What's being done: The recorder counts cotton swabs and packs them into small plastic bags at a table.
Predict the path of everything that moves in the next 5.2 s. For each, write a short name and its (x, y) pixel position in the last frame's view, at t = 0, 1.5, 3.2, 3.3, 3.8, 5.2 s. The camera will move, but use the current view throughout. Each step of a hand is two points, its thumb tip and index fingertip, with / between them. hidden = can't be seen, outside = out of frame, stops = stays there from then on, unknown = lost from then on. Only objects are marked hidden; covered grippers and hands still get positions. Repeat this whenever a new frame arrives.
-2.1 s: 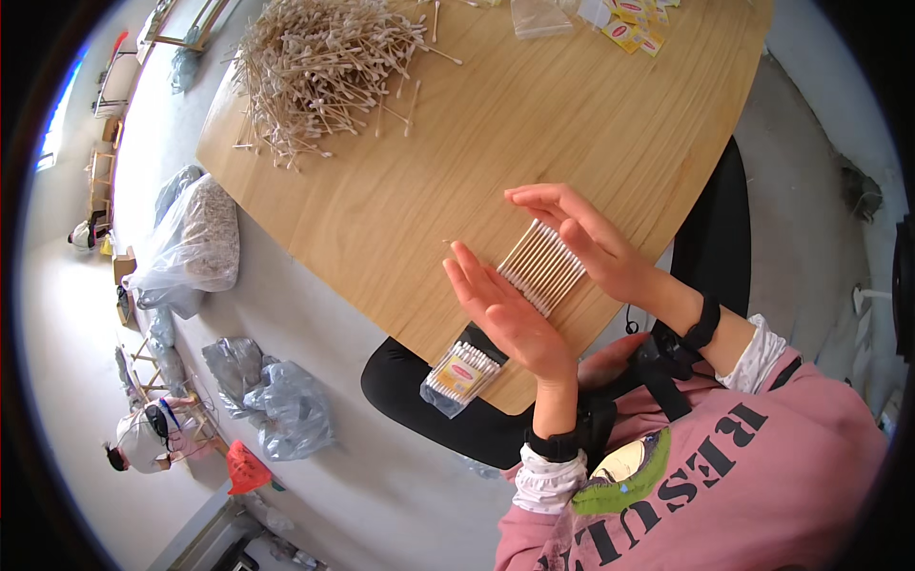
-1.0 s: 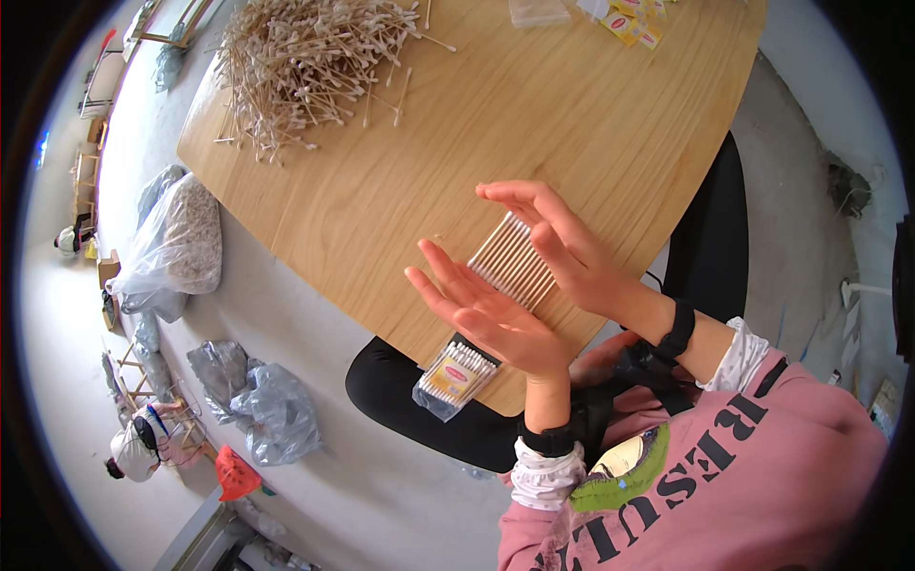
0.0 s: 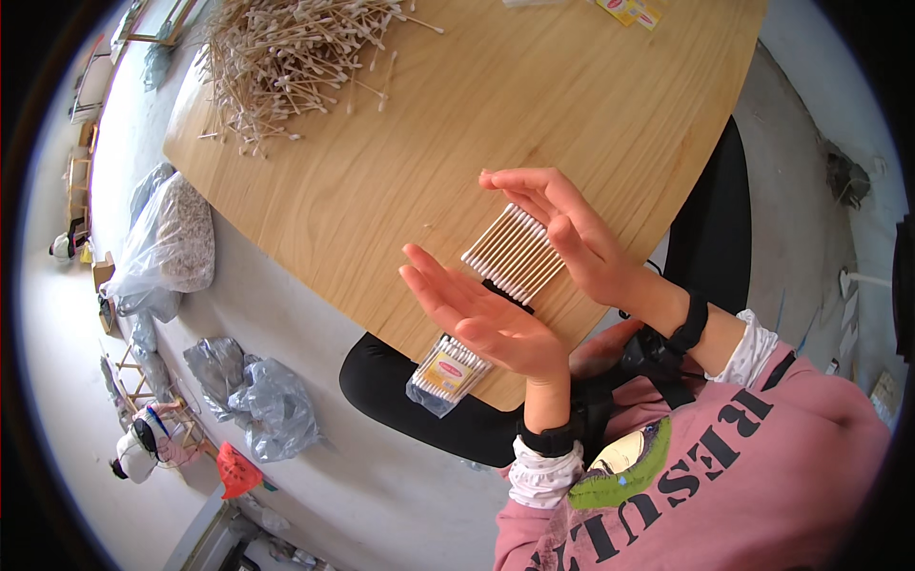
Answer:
row of cotton swabs: (515, 254) (515, 274) (515, 274) (515, 274) (518, 259) (495, 249)
right hand: (560, 222)/(497, 177) (603, 181)/(577, 147) (600, 172)/(580, 142) (570, 183)/(553, 157) (564, 219)/(512, 180) (519, 229)/(475, 189)

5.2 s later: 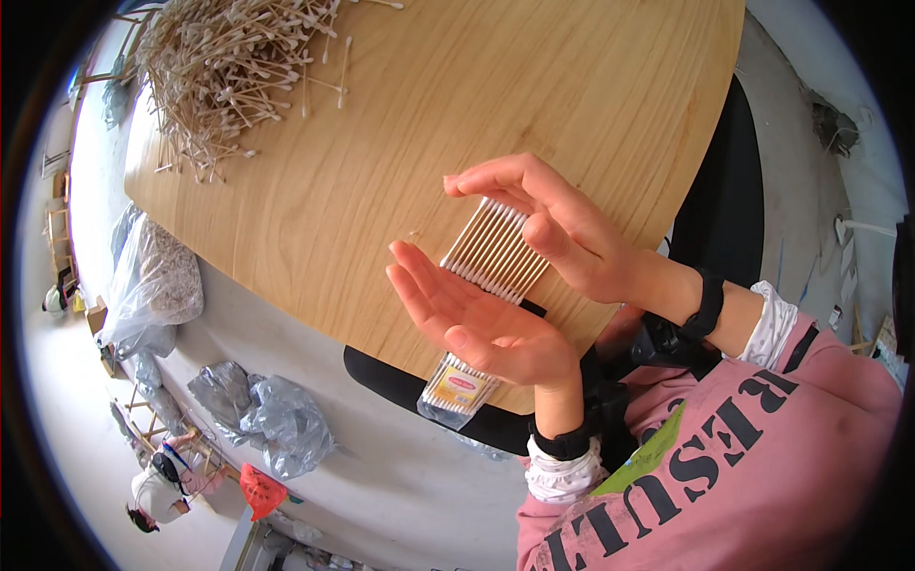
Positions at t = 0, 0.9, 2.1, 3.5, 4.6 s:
row of cotton swabs: (496, 251) (518, 247) hidden (516, 245) (518, 245)
left hand: (447, 331)/(387, 262) (597, 253)/(456, 240) unknown
right hand: (526, 230)/(464, 184) (603, 173)/(523, 138) (601, 197)/(577, 199) (578, 215)/(570, 233) (568, 222)/(562, 219)

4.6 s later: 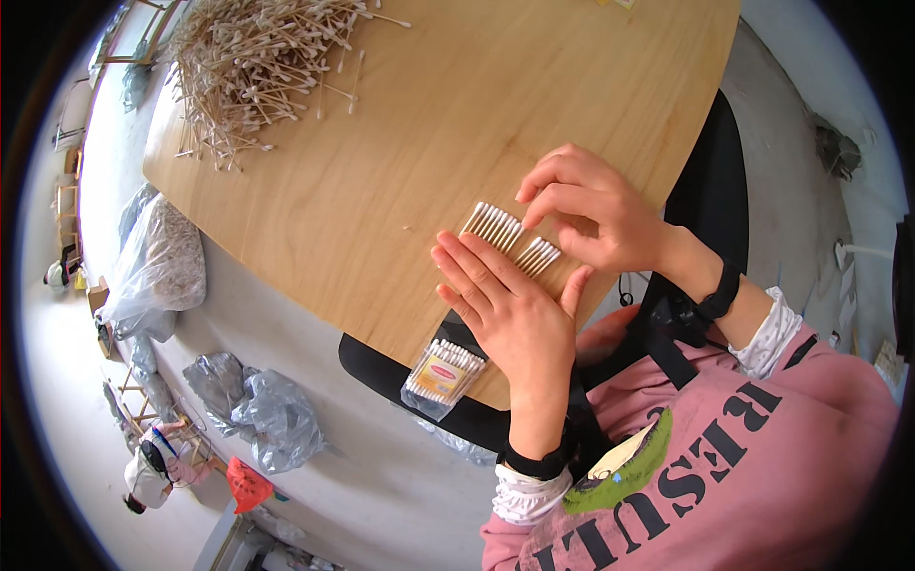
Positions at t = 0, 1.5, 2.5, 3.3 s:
row of cotton swabs: (505, 246) (503, 243) (501, 256) (479, 246)
left hand: (585, 264)/(462, 234) (582, 256)/(443, 223) (415, 356)/(388, 273) (421, 343)/(379, 280)
right hand: (552, 226)/(544, 222) (573, 200)/(531, 190) (546, 181)/(479, 167) (521, 204)/(459, 167)

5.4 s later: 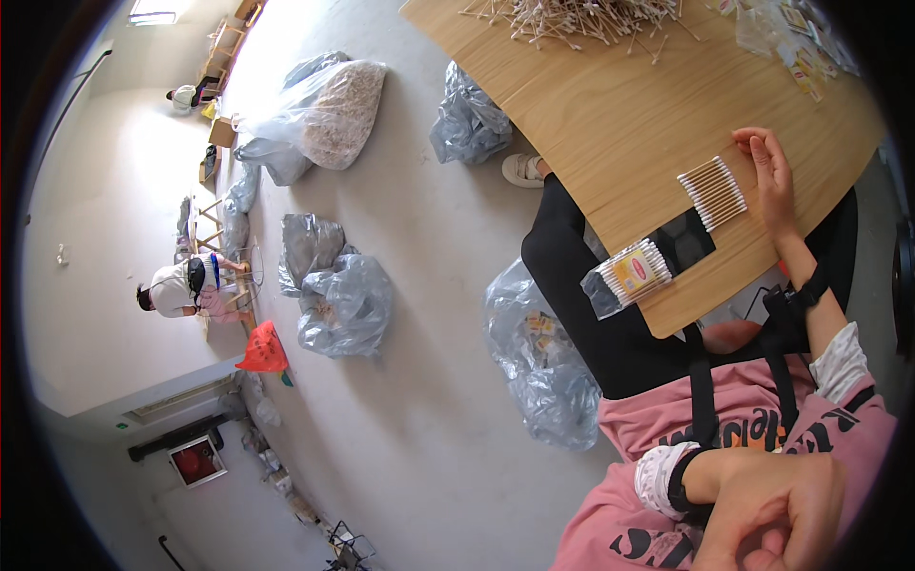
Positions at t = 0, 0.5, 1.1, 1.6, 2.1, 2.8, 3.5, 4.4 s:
left hand: outside/(744, 557) outside/(759, 552) (752, 254)/(704, 195) (753, 244)/(689, 169) unknown
right hand: (748, 137)/(732, 135) (753, 139)/(739, 136) (751, 145)/(738, 140) (765, 190)/(754, 187) (750, 210)/(751, 217) (756, 204)/(749, 208) (747, 138)/(703, 124) (766, 159)/(719, 133)

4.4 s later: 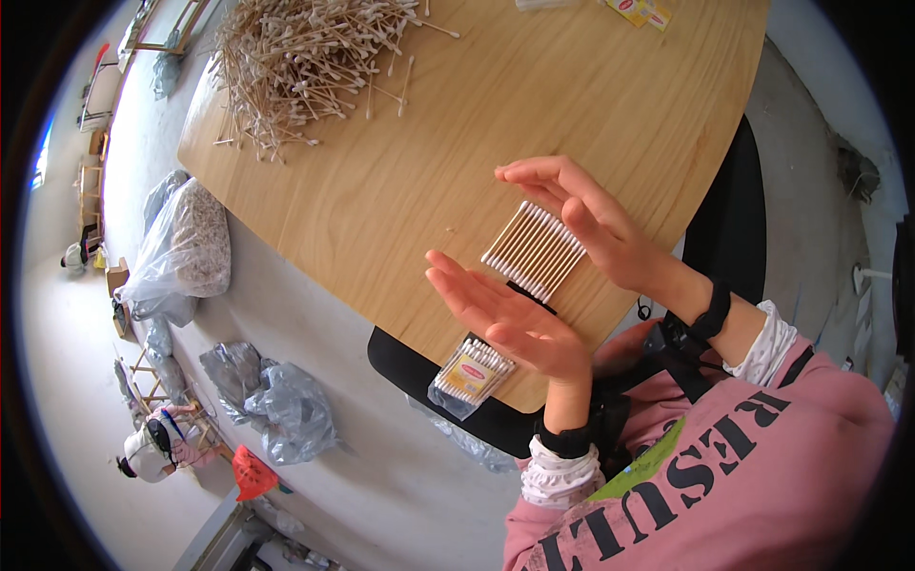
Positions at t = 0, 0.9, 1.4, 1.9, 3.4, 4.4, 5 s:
row of cotton swabs: (535, 251) (532, 235) (532, 235) (532, 235) (532, 235) (536, 221) (535, 234)
single cotton swab: (405, 86) (405, 86) (405, 86) hidden (482, 208) hidden hidden
left hand: (477, 337)/(430, 267) (456, 301)/(425, 247) unknown
right hand: (576, 209)/(511, 175) (568, 175)/(524, 149) (583, 160)/(556, 149) (554, 117)/(538, 95) (512, 179)/(509, 184) (548, 153)/(528, 132) (551, 153)/(491, 154)

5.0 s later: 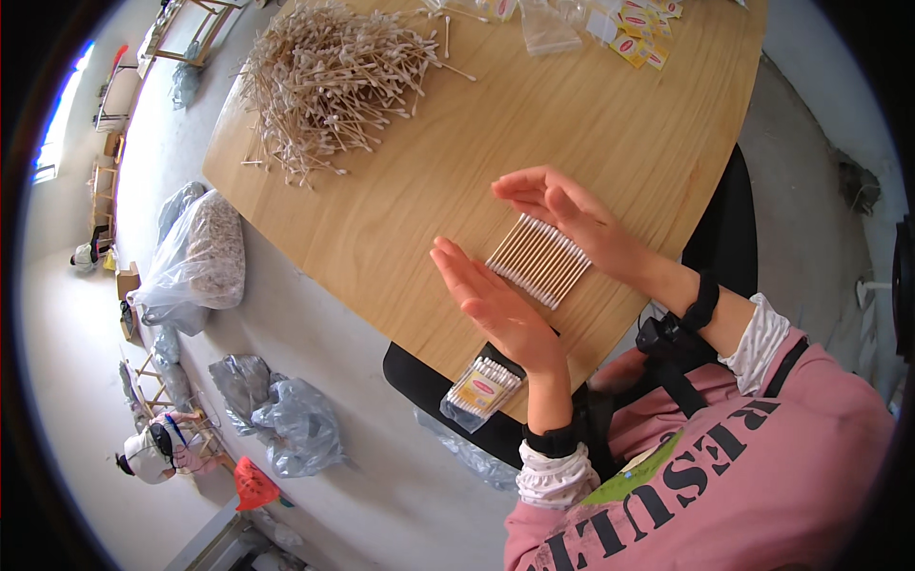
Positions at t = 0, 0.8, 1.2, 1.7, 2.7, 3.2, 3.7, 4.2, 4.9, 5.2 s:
row of cotton swabs: (539, 261) (542, 260) (534, 258) (532, 259) (537, 264) (550, 258) (553, 256) (554, 249) hidden hidden
left hand: (456, 306)/(434, 248) (482, 333)/(426, 286) (509, 319)/(444, 269) (498, 311)/(442, 255) (481, 312)/(446, 263) (619, 271)/(511, 238) (608, 260)/(514, 237) (606, 247)/(511, 229) unknown
right hand: (553, 191)/(502, 189) (583, 220)/(524, 178) (557, 242)/(512, 194) (553, 241)/(511, 193) (556, 252)/(512, 203) (608, 192)/(561, 163) (673, 362)/(656, 367) unknown

